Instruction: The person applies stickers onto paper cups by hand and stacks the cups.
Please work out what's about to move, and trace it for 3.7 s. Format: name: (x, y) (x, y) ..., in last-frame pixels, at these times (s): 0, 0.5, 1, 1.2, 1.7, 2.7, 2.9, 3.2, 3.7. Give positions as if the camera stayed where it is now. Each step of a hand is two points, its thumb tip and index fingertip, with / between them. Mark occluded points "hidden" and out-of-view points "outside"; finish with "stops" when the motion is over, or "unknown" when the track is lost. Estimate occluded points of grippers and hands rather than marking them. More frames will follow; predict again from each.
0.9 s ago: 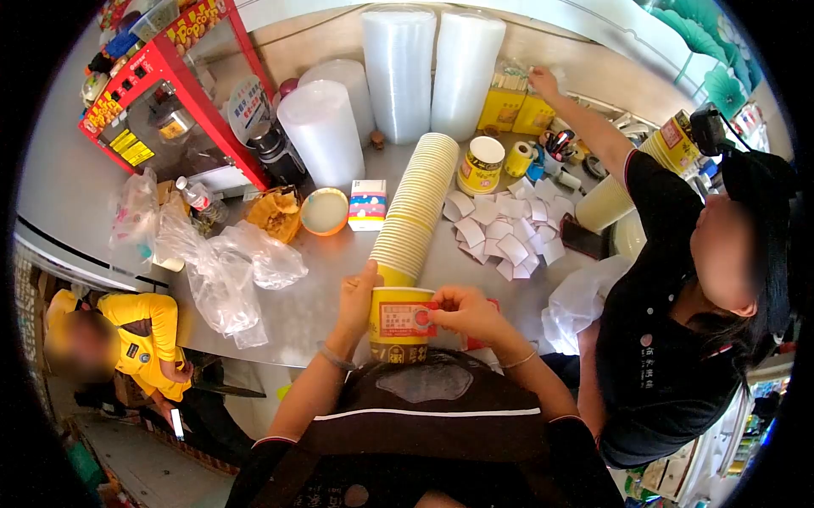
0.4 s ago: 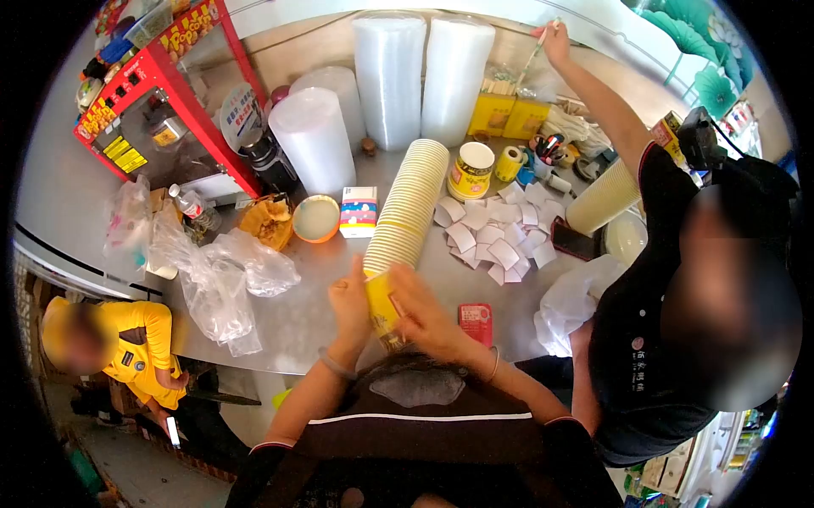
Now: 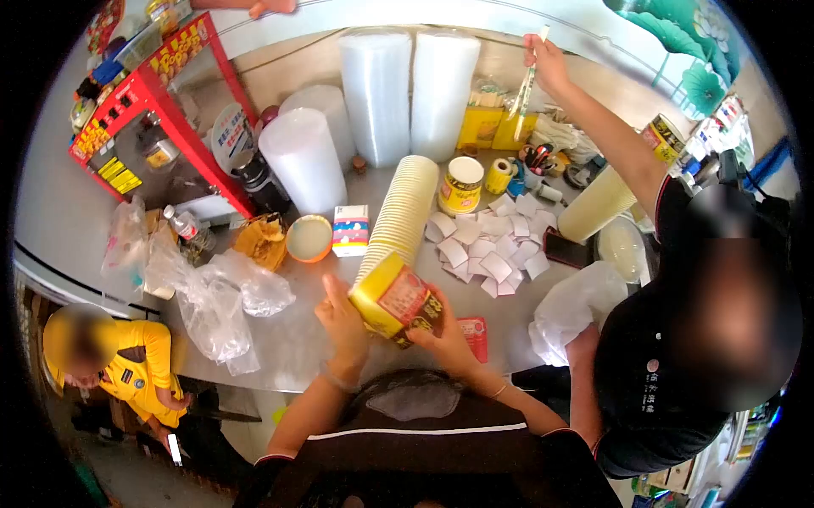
yellow paper cup with red sticker: (396, 300) (463, 166) (463, 179) stops
short stack of yellow paper cups: hidden (372, 313) (372, 313) (377, 312) (368, 325) (353, 384) (371, 372) (383, 384) (399, 373)
left hand: (331, 276)/(350, 300) (298, 316)/(309, 316) (359, 281)/(352, 268) (371, 272)/(361, 260) (370, 283)/(363, 265) (323, 350)/(355, 346) (334, 314)/(351, 316) (351, 320)/(362, 337) (364, 294)/(379, 314)
right hand: (416, 326)/(427, 287) (463, 166)/(490, 130) (413, 296)/(413, 287) (411, 294)/(414, 283) (394, 303)/(404, 273) (362, 366)/(364, 348) (355, 335)/(356, 326) (465, 316)/(467, 299) (474, 293)/(473, 287)

